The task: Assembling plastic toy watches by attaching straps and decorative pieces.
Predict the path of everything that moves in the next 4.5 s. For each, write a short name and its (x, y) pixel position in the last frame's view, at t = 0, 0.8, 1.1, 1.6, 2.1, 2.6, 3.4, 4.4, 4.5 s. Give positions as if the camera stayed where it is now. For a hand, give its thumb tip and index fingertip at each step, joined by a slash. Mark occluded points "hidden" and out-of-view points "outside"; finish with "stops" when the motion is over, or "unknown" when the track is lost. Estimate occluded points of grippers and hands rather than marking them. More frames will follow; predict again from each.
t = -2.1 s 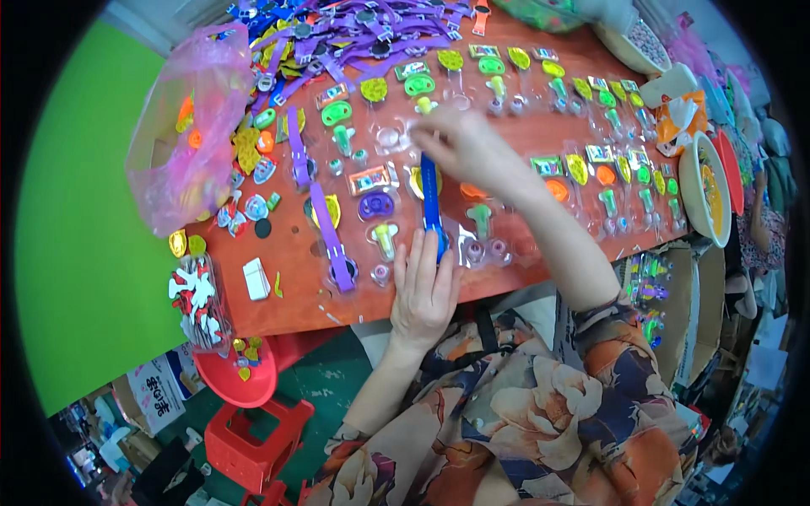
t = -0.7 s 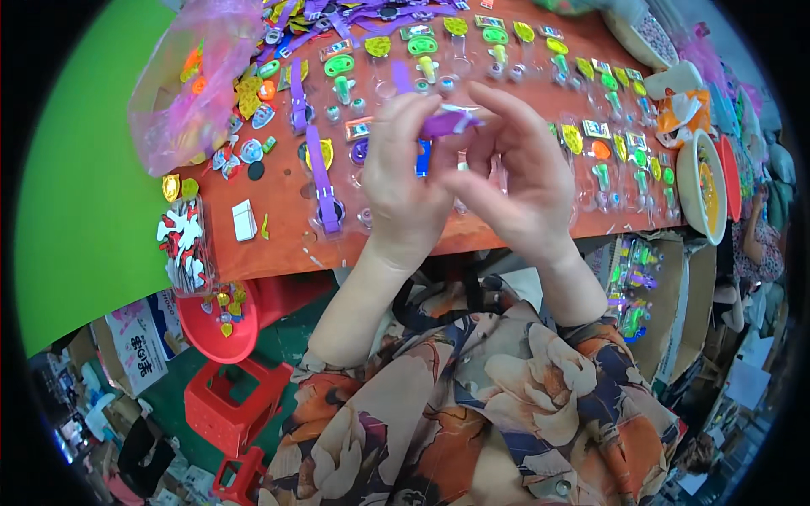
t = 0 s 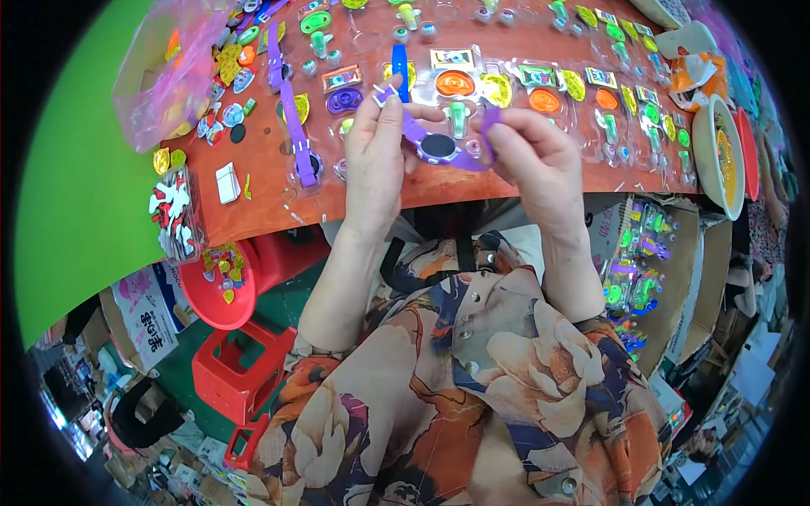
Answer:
purple toy watch: (438, 145) (454, 185) (454, 189) (455, 182) (473, 180) (521, 183) (507, 123) (503, 130) (504, 129)
left hand: (395, 95)/(418, 86) (425, 142)/(444, 131) (431, 148)/(446, 137) (441, 168)/(444, 148) (463, 195)/(460, 153) (520, 206)/(514, 177) (507, 190)/(518, 168) (515, 198)/(525, 168) (517, 199)/(526, 170)
right hand: (493, 130)/(477, 120) (455, 148)/(443, 162) (452, 154)/(442, 173) (466, 150)/(452, 147) (486, 204)/(480, 186) (552, 171)/(541, 151) (510, 116)/(517, 93) outside outside

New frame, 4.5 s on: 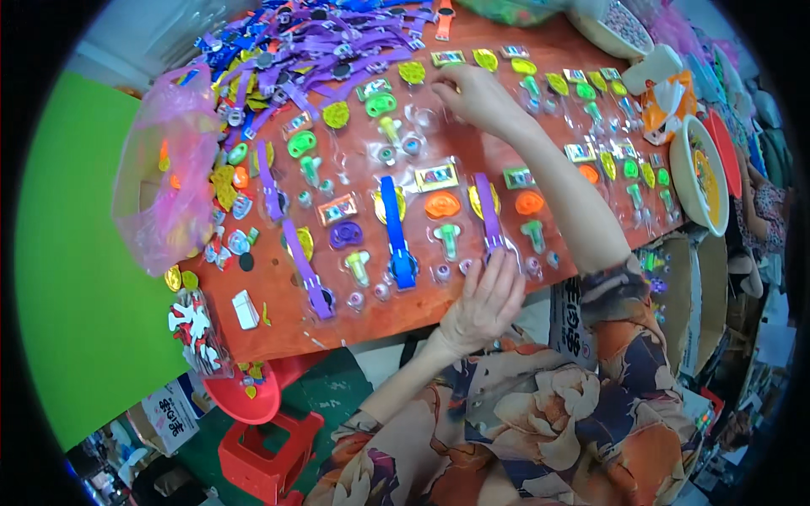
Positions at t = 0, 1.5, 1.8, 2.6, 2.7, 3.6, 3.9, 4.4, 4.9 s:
purple toy watch: hidden (455, 275) (471, 289) (483, 301) (481, 299) (486, 303) (477, 271) (507, 313) (547, 308)
left hand: (513, 296)/(518, 273) (443, 209)/(474, 203) (480, 232)/(476, 220) (467, 262)/(468, 239) (463, 263)/(463, 243) (467, 278)/(472, 261) (467, 291)/(486, 268) (501, 320)/(501, 274) (542, 321)/(549, 302)
right hand: (437, 88)/(437, 86) (509, 331)/(470, 319) (482, 355)/(465, 353) (500, 286)/(482, 281) (497, 285)/(479, 278) (498, 278)/(484, 282) (491, 289)/(485, 260) (507, 323)/(506, 311) (571, 258)/(557, 249)

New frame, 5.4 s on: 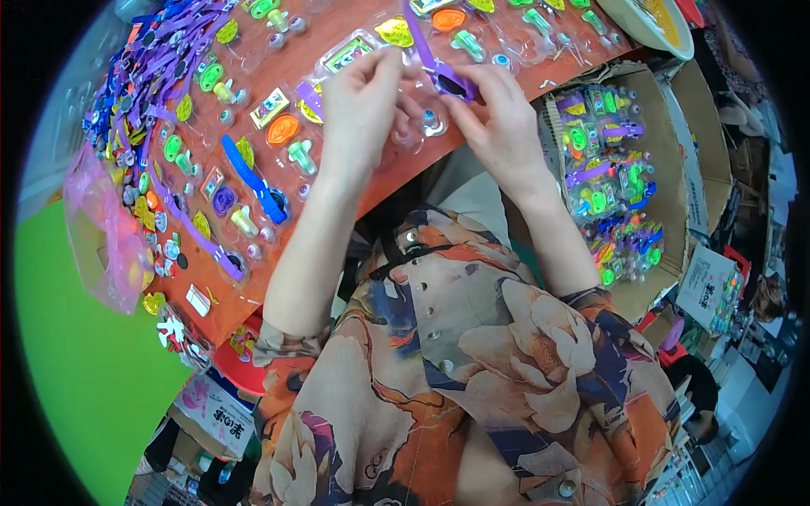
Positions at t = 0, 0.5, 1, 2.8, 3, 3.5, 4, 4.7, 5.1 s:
purple toy watch: (448, 81) (426, 62) (421, 61) (423, 69) stops
orange toy watch: hidden hidden hidden hidden (383, 51) (380, 153) (358, 181) (370, 189) (371, 135)
left hand: (397, 55)/(411, 69) (401, 64)/(383, 32) (399, 62)/(392, 39) outside (233, 57)/(252, 39) (321, 117)/(365, 118) (314, 132)/(320, 114) (343, 153)/(341, 132) (364, 162)/(362, 142)
right hand: (450, 104)/(458, 76) (438, 92)/(443, 72) (449, 98)/(439, 75) (437, 80)/(419, 71) (426, 54)/(361, 35) (403, 194)/(381, 167) (393, 203)/(376, 178) (374, 158)/(361, 182) (364, 144)/(363, 129)

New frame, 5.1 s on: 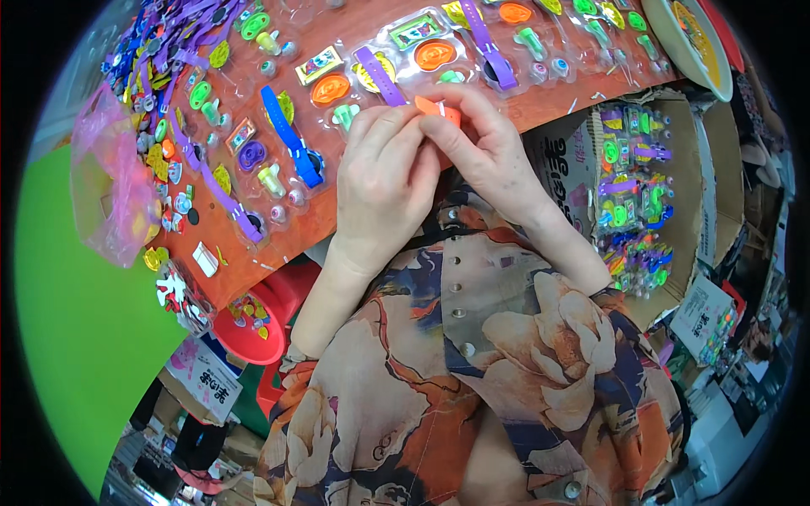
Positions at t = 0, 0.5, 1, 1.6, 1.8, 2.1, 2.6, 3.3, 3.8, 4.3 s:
orange toy watch: (437, 113) (425, 137) (506, 107) (578, 37) (575, 37) (569, 24) (573, 39) stops
purple toy watch: hidden hidden hidden hidden hidden hidden hidden outside (418, 47) (432, 166)
left hand: (423, 138)/(427, 118) (428, 157)/(424, 119) (507, 113)/(491, 97) (547, 77)/(551, 52) (547, 79)/(551, 52) (562, 69)/(567, 39) outside outside (322, 14)/outside (391, 131)/(433, 89)
right hand: (430, 120)/(425, 105) (531, 99)/(492, 88) (503, 141)/(523, 97) (578, 62)/(588, 52) (573, 64)/(583, 52) (576, 63)/(586, 50) (621, 85)/(617, 70) outside (543, 23)/(520, 2) (445, 122)/(429, 151)

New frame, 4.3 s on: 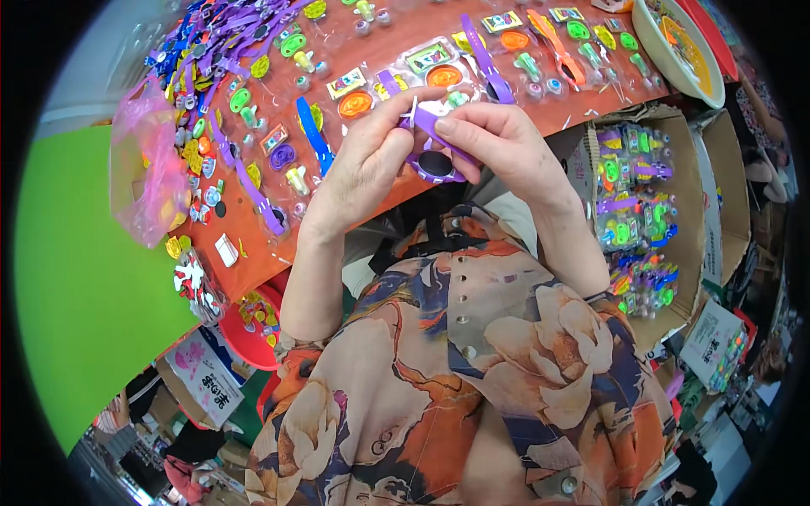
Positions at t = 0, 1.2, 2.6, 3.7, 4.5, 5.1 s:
purple toy watch: (435, 161) (422, 120) (635, 75) (624, 60) stops
left hand: (403, 130)/(438, 100) (424, 134)/(412, 122) (520, 115)/(521, 108) (343, 35)/(342, 31) outside/(205, 2) outside
right hand: (445, 122)/(434, 148) (446, 112)/(424, 94) (636, 85)/(643, 75) (631, 77)/(634, 82) (620, 87)/(616, 78) (502, 68)/(493, 53)

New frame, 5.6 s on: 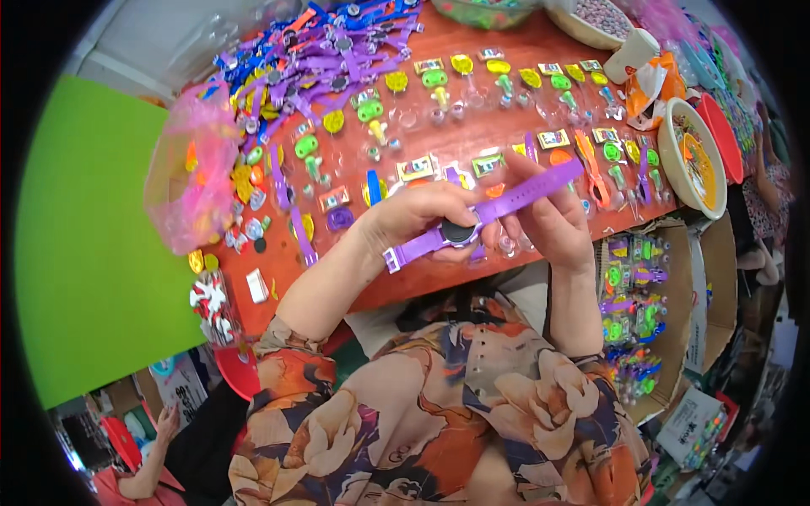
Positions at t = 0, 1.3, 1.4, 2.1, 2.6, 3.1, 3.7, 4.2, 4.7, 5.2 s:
purple toy watch: (458, 230) (444, 248) (443, 248) (434, 225) (395, 220) (369, 216) (315, 153) (321, 134) stops
purple toy watch: hidden hidden hidden hidden hidden hidden hidden hidden (355, 44) (433, 37)
left hand: (470, 209)/(489, 234) (429, 206)/(427, 197) (429, 206)/(427, 198) (440, 243)/(440, 226) (423, 223)/(424, 196) (398, 222)/(399, 206) (357, 178)/(345, 164) (355, 161)/(349, 160) (356, 59)/(358, 56) (405, 43)/(414, 27)
right hand: (536, 200)/(508, 160) (460, 207)/(453, 226) (459, 208)/(452, 227) (442, 224)/(444, 197) (443, 238)/(429, 218) (439, 150)/(422, 171) (337, 139)/(340, 134) (344, 129)/(357, 97) (419, 159)/(417, 144) (422, 48)/(424, 24)

